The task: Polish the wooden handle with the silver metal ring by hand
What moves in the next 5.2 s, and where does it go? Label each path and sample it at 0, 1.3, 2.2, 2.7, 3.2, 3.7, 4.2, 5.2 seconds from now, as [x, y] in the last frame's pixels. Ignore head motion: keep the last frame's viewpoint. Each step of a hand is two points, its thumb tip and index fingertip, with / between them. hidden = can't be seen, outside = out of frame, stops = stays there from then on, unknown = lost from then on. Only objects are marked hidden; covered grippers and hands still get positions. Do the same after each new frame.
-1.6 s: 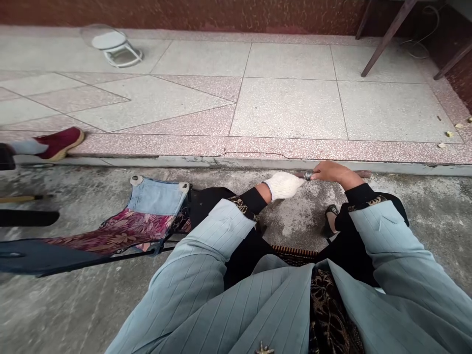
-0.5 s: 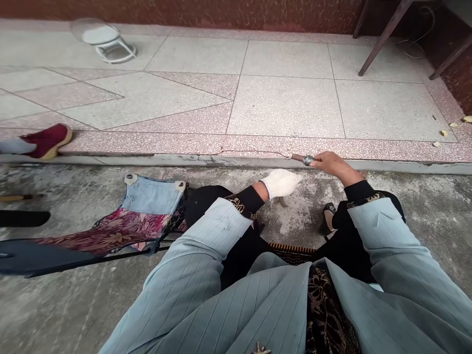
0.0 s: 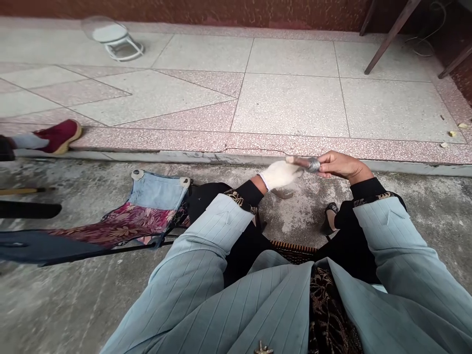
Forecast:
straight reddish wooden handle with silver coil: [322, 166] [327, 181] [321, 181] [322, 165] [321, 171] [323, 159] [324, 168] [322, 170]
right hand: [316, 171]/[317, 176] [315, 187]/[321, 187] [319, 188]/[325, 189] [314, 170]/[321, 173] [314, 177]/[316, 180] [316, 160]/[322, 164] [319, 174]/[319, 177] [319, 176]/[322, 179]

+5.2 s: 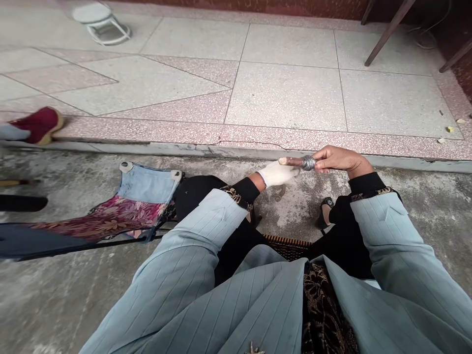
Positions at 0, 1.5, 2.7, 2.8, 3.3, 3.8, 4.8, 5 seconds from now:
straight reddish wooden handle with silver coil: [317, 163] [316, 161] [313, 182] [313, 179] [317, 155] [316, 161] [317, 146] [317, 150]
right hand: [313, 169]/[317, 173] [308, 163]/[315, 166] [309, 189]/[318, 188] [311, 185]/[316, 185] [310, 158]/[316, 161] [311, 168]/[314, 172] [311, 141]/[314, 150] [306, 151]/[314, 155]

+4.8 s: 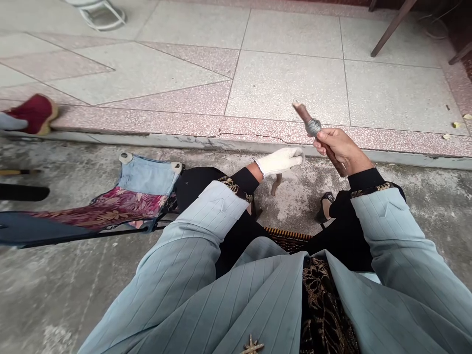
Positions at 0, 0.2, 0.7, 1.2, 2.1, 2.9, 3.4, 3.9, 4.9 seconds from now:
straight reddish wooden handle with silver coil: [320, 139] [319, 143] [321, 154] [326, 160] [300, 150] [257, 166] [278, 179] [281, 193] [274, 196]
crooked grey-brown wooden stick: [277, 184] [277, 184] [277, 184] [277, 184] [277, 184] [304, 167] [309, 173] [300, 182] [306, 154]
left hand: [303, 161]/[303, 165] [303, 166]/[301, 170] [307, 164]/[305, 166] [302, 171]/[299, 174] [294, 129]/[290, 138] [258, 117]/[275, 135] [285, 156]/[283, 157] [286, 156]/[286, 163] [285, 148]/[286, 151]
right hand: [314, 133]/[317, 143] [308, 144]/[316, 149] [317, 159]/[318, 162] [313, 165]/[319, 166] [298, 147]/[294, 150] [295, 174]/[293, 167] [297, 156]/[296, 136] [286, 162]/[283, 159] unknown

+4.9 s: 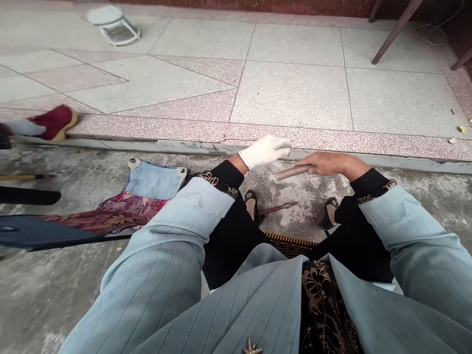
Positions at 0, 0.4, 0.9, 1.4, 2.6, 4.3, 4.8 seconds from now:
crooked grey-brown wooden stick: [310, 159] [313, 147] [322, 151] [325, 146] [318, 155] [322, 154] [315, 169]
left hand: [288, 152]/[289, 155] [292, 149]/[292, 154] [301, 163]/[299, 168] [305, 158]/[302, 164] [295, 163]/[296, 166] [315, 179]/[310, 185] [305, 162]/[304, 166]

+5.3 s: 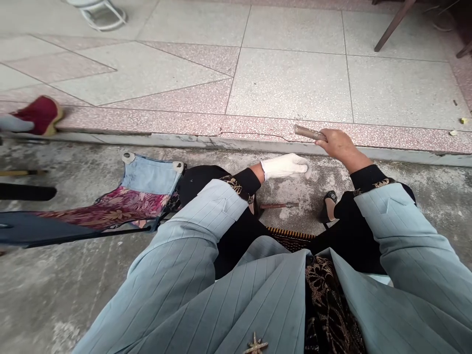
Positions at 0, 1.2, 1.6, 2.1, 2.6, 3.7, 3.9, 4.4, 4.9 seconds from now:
crooked grey-brown wooden stick: [326, 139] [324, 139] [319, 160] [324, 134] [325, 146] [324, 147] [323, 156] [323, 156] [327, 142]
left hand: [312, 172]/[308, 178] [299, 166]/[296, 169] [298, 153]/[297, 154] [301, 144]/[305, 148] [301, 153]/[299, 152] [301, 160]/[300, 159] [300, 158]/[299, 158] [304, 157]/[307, 160] [306, 161]/[307, 167]
right hand: [317, 143]/[320, 140] [316, 144]/[318, 141] [311, 166]/[312, 163] [316, 138]/[315, 139] [317, 152]/[315, 146] [315, 152]/[313, 144] [315, 161]/[310, 157] [316, 164]/[309, 160] [316, 145]/[315, 144]

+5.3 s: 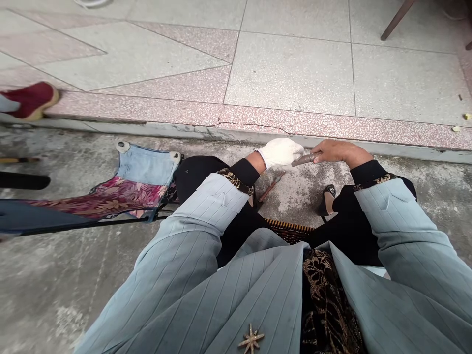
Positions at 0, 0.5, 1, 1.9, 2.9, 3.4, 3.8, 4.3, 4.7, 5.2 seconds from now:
crooked grey-brown wooden stick: [322, 154] [322, 153] [327, 135] [324, 137] [321, 147] [329, 134] [320, 158] [327, 136] [322, 160] [331, 127]
left hand: [298, 156]/[297, 159] [302, 149]/[304, 153] [308, 158]/[307, 163] [306, 151]/[305, 157] [293, 140]/[295, 144] [304, 162]/[305, 165] [295, 146]/[297, 149] [304, 153]/[304, 158] [300, 157]/[300, 160] [305, 151]/[305, 158]
right hand: [314, 163]/[312, 161] [317, 161]/[309, 159] [316, 138]/[319, 140] [316, 142]/[316, 143] [314, 156]/[304, 150] [322, 139]/[323, 137] [314, 168]/[305, 164] [318, 137]/[316, 140] [315, 165]/[311, 163] [323, 127]/[319, 125]

